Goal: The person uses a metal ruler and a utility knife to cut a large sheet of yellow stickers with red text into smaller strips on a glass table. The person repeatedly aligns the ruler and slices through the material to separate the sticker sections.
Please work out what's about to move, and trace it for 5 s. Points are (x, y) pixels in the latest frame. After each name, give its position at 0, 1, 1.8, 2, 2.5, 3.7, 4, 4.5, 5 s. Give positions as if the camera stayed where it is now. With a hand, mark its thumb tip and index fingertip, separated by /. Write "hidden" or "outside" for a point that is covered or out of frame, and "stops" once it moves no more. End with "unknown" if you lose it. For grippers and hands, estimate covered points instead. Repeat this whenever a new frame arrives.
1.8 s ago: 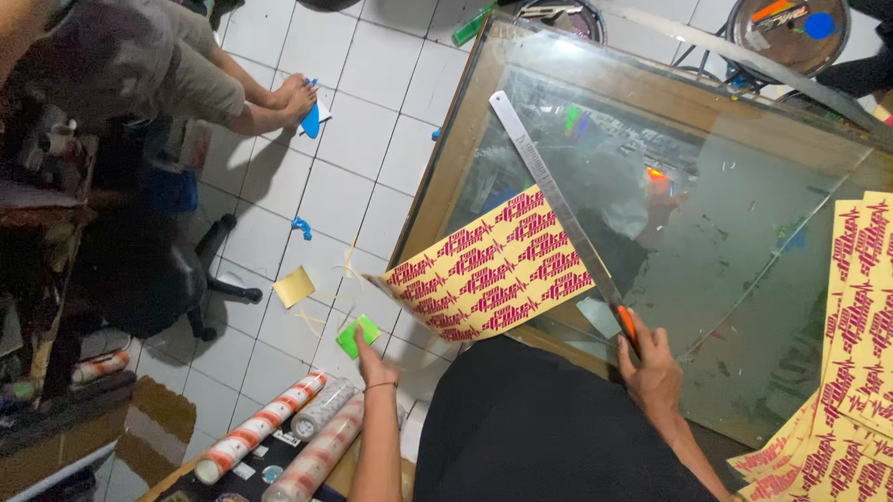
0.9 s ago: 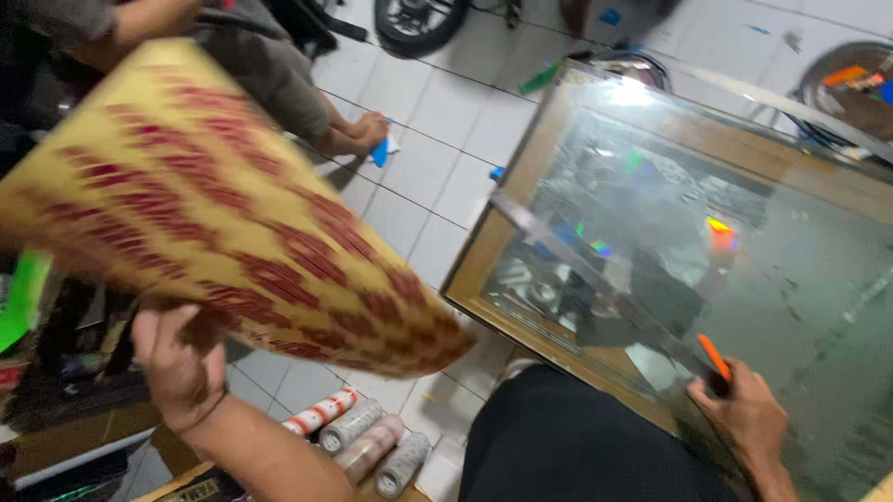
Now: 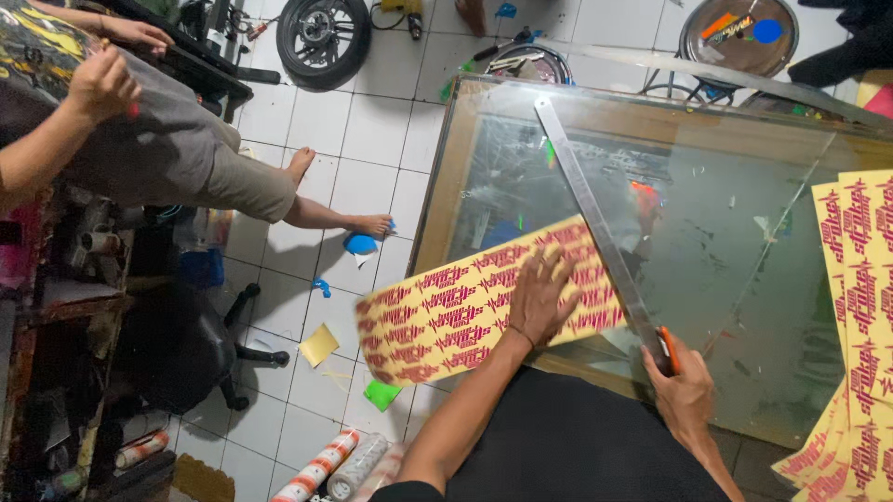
orange utility knife: (670, 349) (665, 356) (668, 355) (666, 354) (665, 355) (604, 198) (594, 209) (664, 344) (663, 358)
left hand: (582, 293)/(574, 258) (613, 274)/(586, 219) (612, 273)/(585, 216) (615, 276)/(586, 223) (626, 289)/(586, 222) (617, 292)/(590, 224) (590, 257)/(593, 221) (631, 290)/(590, 224) (634, 263)/(618, 242)
right hand: (647, 357)/(659, 332) (654, 363)/(659, 343) (653, 361)/(661, 343) (653, 362)/(663, 342) (653, 362)/(661, 343) (607, 214)/(603, 199) (606, 231)/(593, 209) (681, 382)/(670, 342) (654, 368)/(664, 345)

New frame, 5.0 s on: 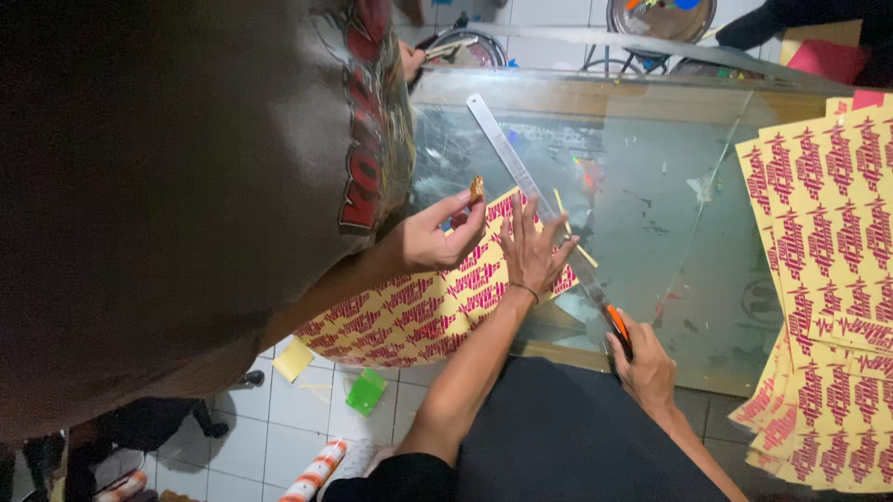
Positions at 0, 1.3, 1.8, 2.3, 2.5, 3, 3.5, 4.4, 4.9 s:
yellow sticker sheet with red text: (446, 290) (468, 291) (534, 303) (539, 289) (536, 285) (539, 277) stops
long metal ruler: (544, 212) (573, 221) (570, 211) (516, 213) (502, 222) (491, 211) stops
orange utility knife: (618, 328) (658, 321) (647, 313) (615, 292) (608, 286) (607, 271) stops
left hand: (579, 238)/(563, 220) (542, 335)/(511, 280) (578, 369)/(580, 305) (531, 266)/(497, 227) (507, 267)/(458, 218) (484, 208)/(434, 179) (480, 202)/(433, 173) (504, 216)/(439, 177) (513, 221)/(439, 173)
right hand: (611, 338)/(617, 315) (635, 342)/(661, 321) (627, 329)/(648, 306) (601, 311)/(619, 295) (603, 306)/(616, 288) (603, 289)/(605, 263) (607, 287)/(606, 263) stops

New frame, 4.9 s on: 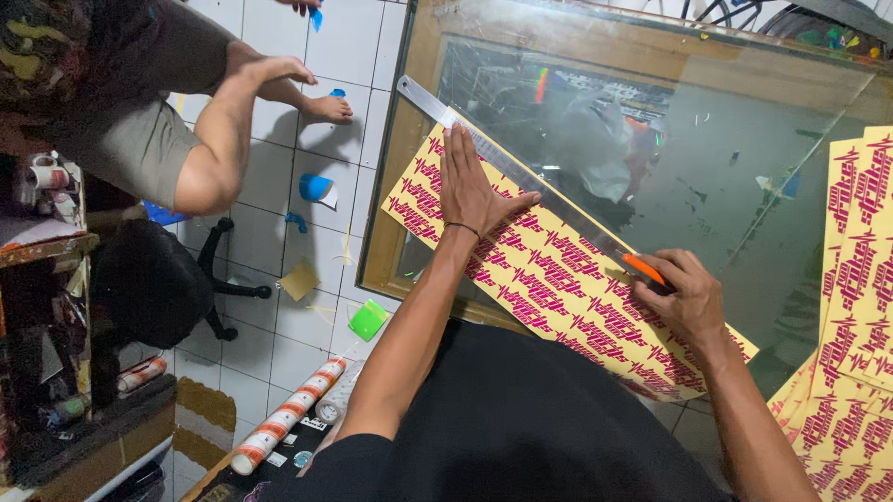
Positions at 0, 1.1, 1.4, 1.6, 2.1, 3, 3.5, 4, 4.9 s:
yellow sticker sheet with red text: (561, 262) (551, 278) (548, 275) (551, 275) (546, 264) (559, 271) (557, 274) (554, 276) (508, 204)
long metal ruler: (519, 176) (506, 169) (510, 180) (509, 183) (506, 171) (525, 177) (525, 180) (528, 177) (558, 185)
orange utility knife: (645, 269) (554, 148) (463, 109) (461, 114) (520, 164) (592, 214) (590, 216) (586, 214) (556, 159)
left hand: (544, 199)/(467, 130) (543, 197)/(467, 126) (518, 194)/(471, 132) (502, 178)/(470, 134) (538, 198)/(471, 133) (545, 200)/(493, 122) (566, 217)/(542, 187) (601, 256)/(542, 183) (611, 265)/(557, 186)
right hand: (636, 282)/(641, 264) (563, 169)/(561, 147) (491, 122)/(466, 111) (484, 130)/(468, 116) (541, 192)/(532, 169) (621, 231)/(607, 216) (611, 238)/(601, 218) (600, 243)/(594, 221) (573, 168)/(572, 175)

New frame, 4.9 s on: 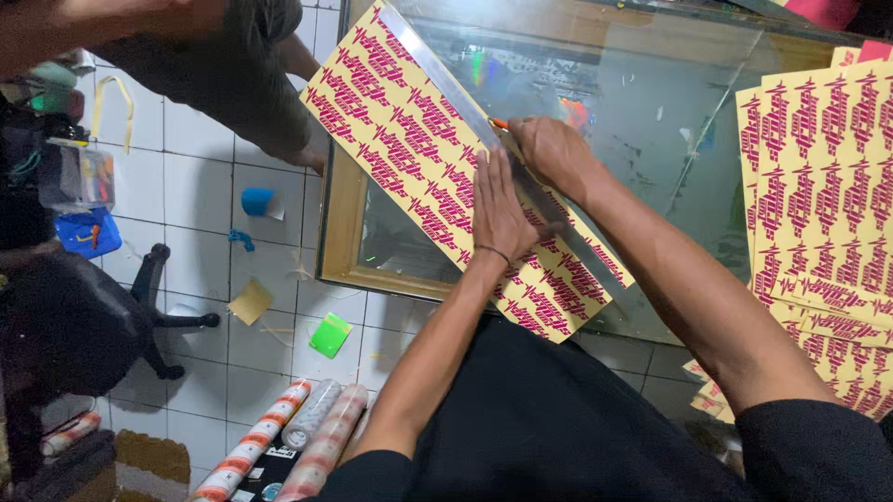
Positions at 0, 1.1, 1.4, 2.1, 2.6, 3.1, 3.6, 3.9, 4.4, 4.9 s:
yellow sticker sheet with red text: (460, 174) (454, 180) (455, 183) (452, 191) (458, 188) (472, 181) (478, 190) stops
long metal ruler: (505, 151) (503, 150) (495, 148) (514, 163) (521, 166) (523, 180) (527, 179) (526, 175) (524, 174) (533, 176)
orange utility knife: (501, 125) (499, 124) (499, 129) (606, 245) (663, 295) (658, 283) (658, 284) (642, 292) (628, 284) (636, 304)
thin yellow offcut strip: (464, 126) (464, 126) (464, 126) (464, 126) (464, 126) (464, 126) (562, 203) (294, 342) (360, 373) hidden
left hand: (563, 222)/(504, 151) (592, 237)/(524, 169) (593, 238)/(526, 167) (587, 235)/(522, 168) (590, 236)/(526, 168) (567, 186)/(506, 123) (530, 222)/(538, 210) (298, 355)/(282, 341) (340, 383)/(322, 398) (474, 263)/(418, 227)
right hand: (517, 132)/(517, 141) (517, 141)/(522, 139) (522, 151)/(520, 147) (615, 278)/(614, 249) (683, 323)/(670, 293) (652, 296)/(660, 280) (652, 295)/(662, 281) (628, 301)/(643, 290) (613, 302)/(629, 280) (617, 314)/(628, 290)

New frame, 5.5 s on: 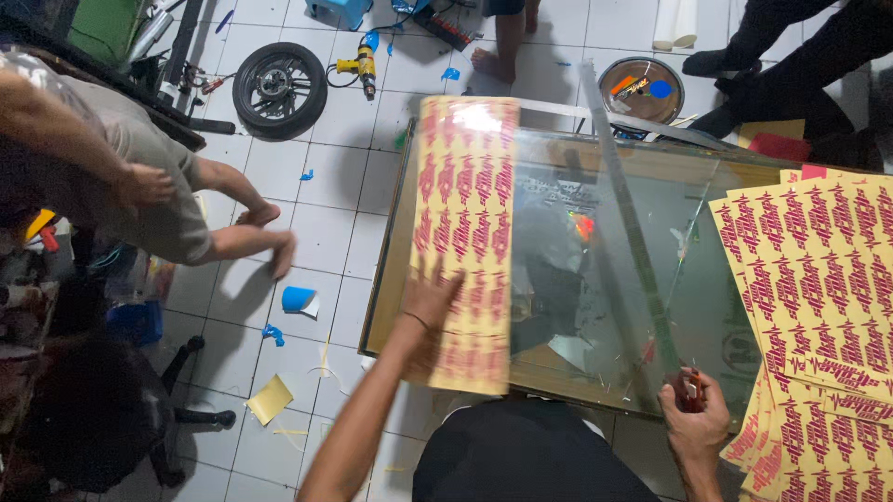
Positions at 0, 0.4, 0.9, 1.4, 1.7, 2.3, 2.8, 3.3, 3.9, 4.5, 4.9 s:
yellow sticker sheet with red text: (463, 244) (450, 247) (491, 272) (515, 288) (509, 285) stops
long metal ruler: (631, 223) (605, 224) (568, 229) (515, 237) (516, 235) (517, 233) (515, 233) (512, 230) stops
orange utility knife: (691, 386) (673, 377) (653, 366) (607, 336) (617, 328) (618, 327) (617, 326) (617, 327) (617, 324) (616, 328) (617, 294)
left hand: (450, 295)/(466, 272) (471, 275)/(438, 245) (505, 296)/(489, 268) (529, 327)/(521, 283) (508, 243)/(487, 221) (487, 203)/(456, 170) (486, 203)/(455, 171) (509, 228)/(455, 171) stops
right hand: (670, 388)/(684, 372) (653, 379)/(667, 363) (631, 377)/(644, 355) (598, 348)/(602, 322) (610, 336)/(610, 311) (611, 338)/(610, 311) (610, 336)/(610, 312) (610, 338)/(610, 312) (613, 332)/(610, 310) (613, 337)/(609, 314) (612, 302)/(607, 286)

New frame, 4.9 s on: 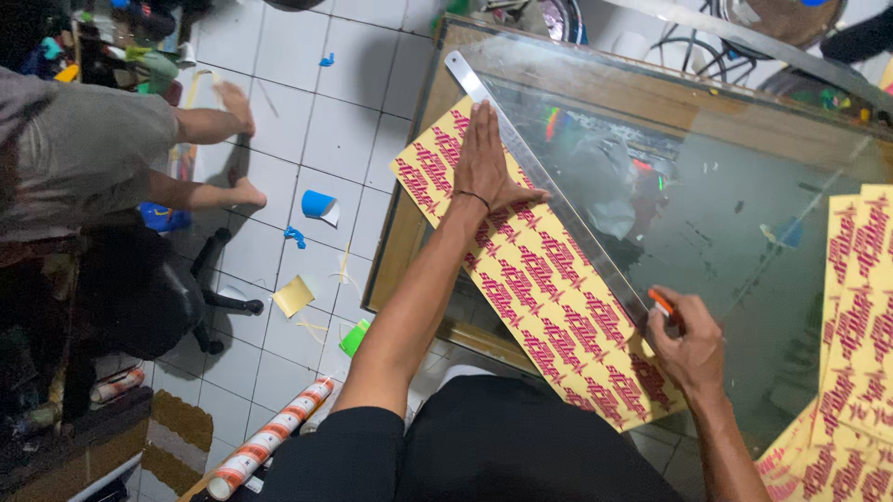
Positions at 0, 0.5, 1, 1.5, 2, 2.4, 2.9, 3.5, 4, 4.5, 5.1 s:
long metal ruler: (550, 192) (553, 206) (556, 207) (558, 203) (561, 203) (592, 247) (602, 266) (606, 268) (608, 273) (609, 271) (616, 284)
orange utility knife: (664, 304) (502, 91) (497, 102) (604, 248) (606, 242) (603, 236) (598, 235) (598, 234) (602, 242) (632, 289) (736, 411)
left hand: (548, 200)/(496, 111) (517, 160)/(495, 116) (513, 160)/(497, 111) (549, 201)/(495, 111) (584, 233)/(556, 191) (667, 352)/(606, 277) (685, 369)/(626, 297) (690, 373)/(632, 300) (694, 376)/(636, 300) (649, 361)/(632, 307) (688, 380)/(632, 302)
right hand: (655, 312)/(654, 291) (515, 107)/(502, 94) (517, 121)/(506, 111) (626, 279)/(613, 254) (613, 265)/(619, 257) (615, 251)/(625, 260) (615, 248)/(620, 255) (619, 250)/(620, 251) (619, 256)/(629, 268) (652, 313)/(637, 300) (771, 458)/(744, 412)

